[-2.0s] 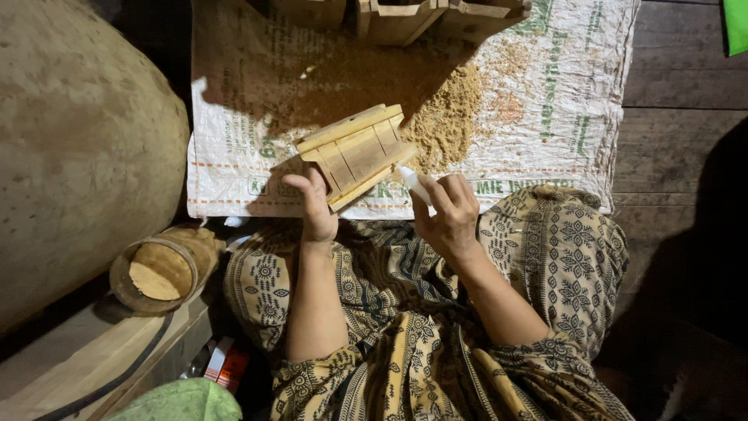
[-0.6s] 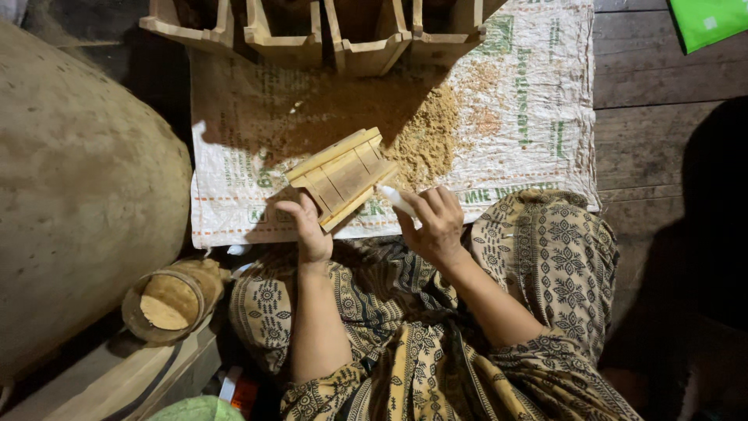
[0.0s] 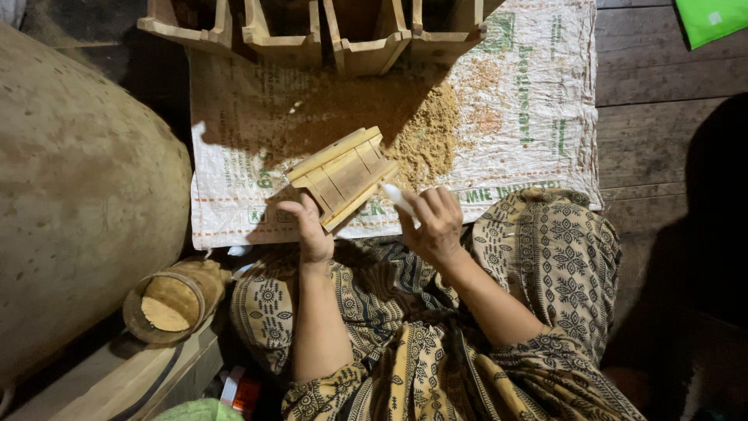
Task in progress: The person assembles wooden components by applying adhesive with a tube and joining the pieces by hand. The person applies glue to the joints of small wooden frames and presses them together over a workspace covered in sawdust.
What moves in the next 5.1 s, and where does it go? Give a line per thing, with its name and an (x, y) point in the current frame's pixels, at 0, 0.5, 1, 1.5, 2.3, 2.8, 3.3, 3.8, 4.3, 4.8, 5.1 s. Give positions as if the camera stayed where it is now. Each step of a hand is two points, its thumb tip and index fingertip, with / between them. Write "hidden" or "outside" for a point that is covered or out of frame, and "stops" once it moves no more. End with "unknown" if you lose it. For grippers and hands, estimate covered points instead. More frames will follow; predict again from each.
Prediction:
small wooden box frame: (341, 178) (341, 177) (326, 181) (316, 164) (303, 178) (314, 149) (326, 119) (277, 127) (317, 157) (306, 152) (318, 155)
small white glue bottle: (400, 199) (418, 185) (474, 166) (515, 191) (496, 157) (529, 158) (509, 142) (443, 152) stops
left hand: (293, 211)/(302, 193) (283, 209)/(304, 174) (346, 227)/(305, 190) (340, 168)/(340, 157) (316, 173)/(309, 188) unknown
right hand: (403, 206)/(403, 201) (414, 193)/(422, 184) (461, 173)/(468, 159) (490, 177)/(498, 164) (493, 152)/(501, 144) (498, 146)/(504, 142) (468, 145)/(503, 119) (368, 95)/(359, 95) (357, 140)/(355, 112) (388, 137)/(377, 132) (386, 136)/(385, 124)

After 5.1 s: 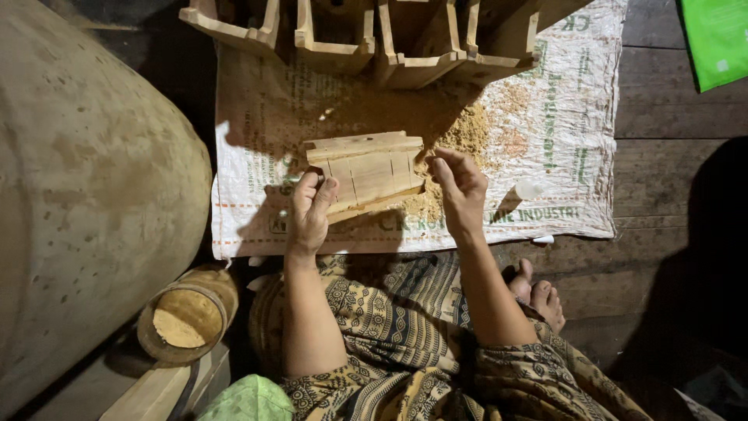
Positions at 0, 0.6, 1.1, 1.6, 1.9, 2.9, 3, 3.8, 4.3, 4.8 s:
small wooden box frame: (366, 175) (361, 168) (362, 166) (355, 152) (332, 144) (382, 195) (380, 196) (351, 175) (363, 186) (371, 192)
left hand: (332, 179)/(336, 197) (336, 179)/(338, 195) (343, 182)/(342, 201) (338, 181)/(341, 188) (342, 183)/(342, 173) (384, 255)/(355, 164) (393, 271)/(365, 159) (368, 217)/(304, 138) (374, 230)/(326, 147) (376, 231)/(340, 149)
right hand: (440, 162)/(438, 148) (382, 197)/(380, 197) (364, 202)/(359, 206) (448, 185)/(436, 172) (449, 189)/(447, 162) (417, 200)/(417, 177) (404, 196)/(404, 170) (441, 183)/(441, 174) (428, 165)/(431, 163) (408, 163)/(407, 157)

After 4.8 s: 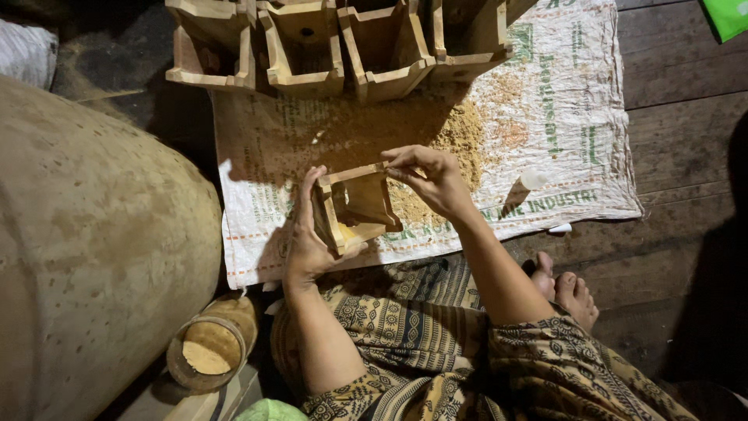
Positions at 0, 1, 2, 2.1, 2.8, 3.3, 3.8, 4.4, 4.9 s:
left hand: (369, 245)/(321, 173) (368, 248)/(322, 171) (378, 244)/(333, 172) (376, 244)/(339, 173) (376, 240)/(344, 173) (373, 241)/(348, 174) (371, 238)/(346, 173) (373, 236)/(329, 174) (370, 233)/(307, 164)
right hand: (392, 174)/(390, 169) (385, 169)/(387, 154) (430, 160)/(431, 166) (418, 160)/(418, 165) (383, 194)/(363, 192) (374, 189)/(356, 182) (385, 188)/(358, 188) (380, 192)/(365, 200) (445, 190)/(447, 191)

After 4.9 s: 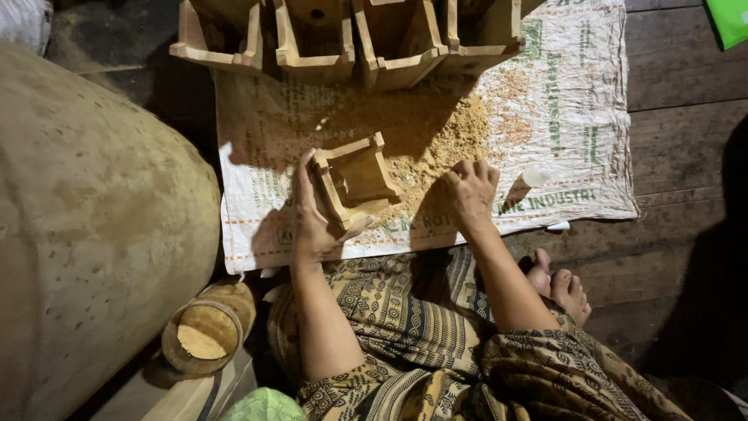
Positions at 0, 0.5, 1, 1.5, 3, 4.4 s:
small white glue bottle: (534, 177) (534, 177) (534, 177) (534, 177) (534, 177) (513, 195)
left hand: (372, 221)/(311, 148) (377, 222)/(316, 150) (376, 223)/(319, 153) (379, 220)/(316, 150) (378, 207)/(311, 150) (384, 193)/(316, 152)
right hand: (446, 183)/(448, 183) (408, 188)/(412, 193) (437, 195)/(415, 190) (429, 199)/(403, 194) (362, 216)/(366, 214) (468, 162)/(464, 163)

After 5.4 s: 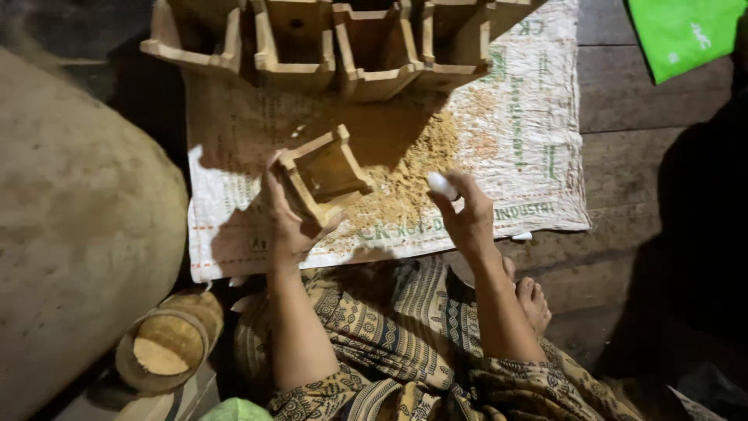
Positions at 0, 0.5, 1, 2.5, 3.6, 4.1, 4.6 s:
small white glue bottle: (443, 186) (405, 195) (403, 195) (405, 162) (395, 144) (340, 166) (349, 163)
right hand: (427, 193)/(442, 176) (404, 200)/(405, 186) (400, 200)/(403, 188) (399, 166)/(406, 153) (389, 149)/(396, 136) (335, 173)/(339, 156) (344, 165)/(349, 152)

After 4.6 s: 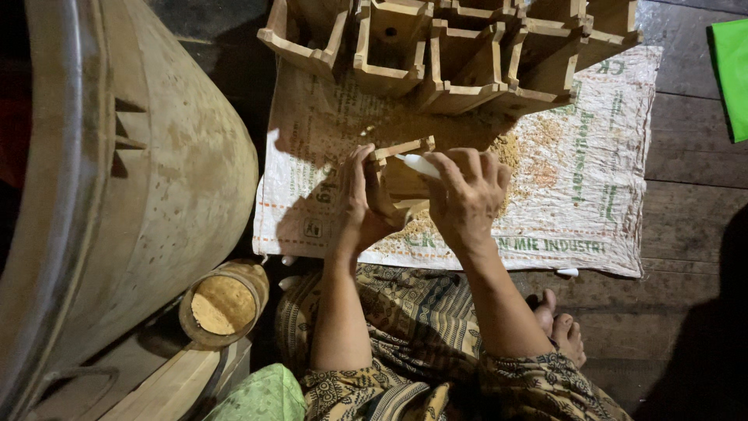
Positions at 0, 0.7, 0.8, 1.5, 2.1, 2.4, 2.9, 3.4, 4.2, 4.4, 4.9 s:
small wooden box frame: (401, 182) (401, 183) (402, 183) (400, 179) (399, 180) (400, 179) (394, 177) (394, 180) (308, 288) (409, 261) (657, 173)
small white glue bottle: (422, 166) (421, 165) (414, 166) (428, 219) (419, 222) (417, 223) (420, 219) (504, 216) (609, 231) (575, 230) (587, 229)
left hand: (413, 212)/(372, 150) (407, 211)/(373, 149) (405, 208)/(375, 150) (414, 216)/(364, 146) (419, 217)/(364, 145) (416, 231)/(365, 148) (411, 231)/(360, 149) (404, 228)/(350, 157) (347, 310)/(274, 286) (425, 306)/(347, 234) (640, 183)/(656, 123)
right hand: (421, 167)/(429, 155) (422, 167)/(428, 158) (416, 166)/(423, 157) (427, 220)/(434, 207) (419, 224)/(426, 212) (418, 224)/(427, 216) (425, 219)/(429, 213) (493, 225)/(518, 208) (603, 225)/(600, 232) (565, 231)/(573, 226) (576, 230)/(587, 225)

